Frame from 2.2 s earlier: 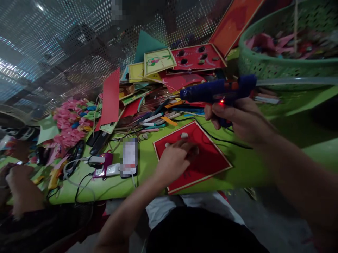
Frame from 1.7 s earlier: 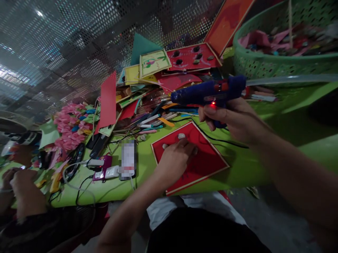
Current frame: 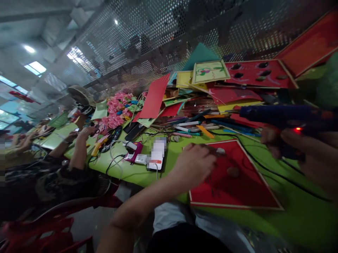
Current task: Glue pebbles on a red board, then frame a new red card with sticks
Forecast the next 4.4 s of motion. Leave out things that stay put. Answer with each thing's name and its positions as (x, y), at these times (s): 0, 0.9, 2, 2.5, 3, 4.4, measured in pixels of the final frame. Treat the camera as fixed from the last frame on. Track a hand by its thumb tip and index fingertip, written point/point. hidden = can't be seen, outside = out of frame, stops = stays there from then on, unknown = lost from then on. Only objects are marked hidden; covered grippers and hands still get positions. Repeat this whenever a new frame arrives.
blue hot glue gun: (293, 118) (283, 120) (257, 138) (252, 136) (250, 138) hidden
small pale pebble: hidden (181, 132) (201, 129) (201, 130) stops
left hand: (214, 163)/(215, 158) (182, 133)/(183, 131) (204, 132)/(202, 126) (205, 134)/(203, 128) stops
right hand: (276, 131)/(273, 136) (272, 133)/(270, 134) (242, 146)/(247, 150) (240, 147)/(251, 155) (239, 148)/(246, 153) unknown

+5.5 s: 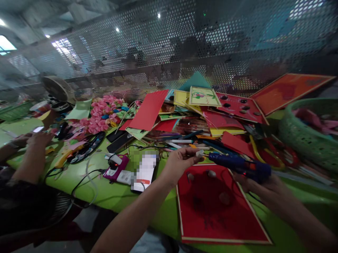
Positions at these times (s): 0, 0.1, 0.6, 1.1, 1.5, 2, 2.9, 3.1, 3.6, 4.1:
blue hot glue gun: (243, 166) (242, 167) (247, 164) (268, 160) (273, 161) (275, 160) (274, 159) stops
small pale pebble: (200, 153) (200, 153) (200, 153) (199, 175) (199, 200) (201, 201) stops
left hand: (204, 158)/(199, 151) (204, 158)/(199, 151) (203, 157)/(199, 151) (200, 180)/(200, 170) (194, 203)/(202, 199) (197, 209)/(203, 200) (198, 212)/(203, 203) (193, 211)/(204, 199) (202, 226)/(207, 209) (205, 221)/(210, 207)
right hand: (235, 178)/(236, 178) (234, 178)/(235, 178) (237, 175)/(242, 180) (253, 170)/(255, 170) (252, 168)/(256, 170) (259, 171)/(257, 173) (257, 170)/(256, 171) (258, 170)/(257, 169) (259, 170)/(256, 168) (263, 170)/(254, 168)

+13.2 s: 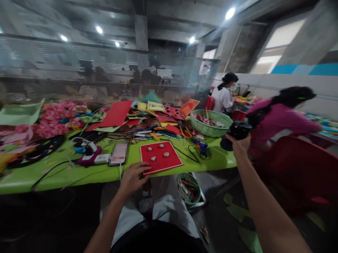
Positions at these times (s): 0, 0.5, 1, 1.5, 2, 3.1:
red board with stick frame: (160, 157) (163, 159) (163, 168) (165, 175) (166, 183) (166, 183)
left hand: (149, 174)/(152, 168) (152, 177)/(154, 174) (157, 190)/(159, 188) (147, 197)/(142, 186) (149, 184)/(156, 186) (157, 190)/(158, 186)

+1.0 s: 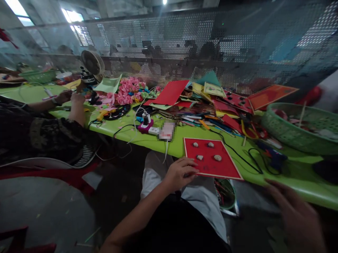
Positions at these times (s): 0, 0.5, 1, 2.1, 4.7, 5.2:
red board with stick frame: (210, 158) (209, 166) (207, 173) (208, 174) (254, 86) (240, 97)
left hand: (198, 175)/(201, 174) (187, 176)/(184, 165) (190, 166)/(195, 171) (199, 175)/(197, 171) (192, 142)/(200, 146) unknown

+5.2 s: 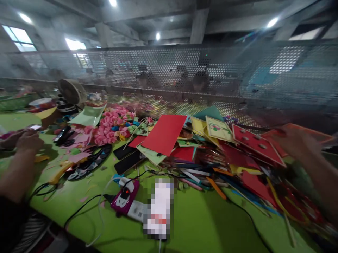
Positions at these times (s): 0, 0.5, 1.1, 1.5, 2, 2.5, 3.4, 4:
plain red card: (164, 134) (164, 134) (227, 199) (228, 237) (229, 246) outside outside outside
right hand: (268, 132)/(268, 132) (174, 141)/(167, 141) (250, 226)/(225, 210) outside outside outside outside/(282, 248) (231, 177)/(222, 171)

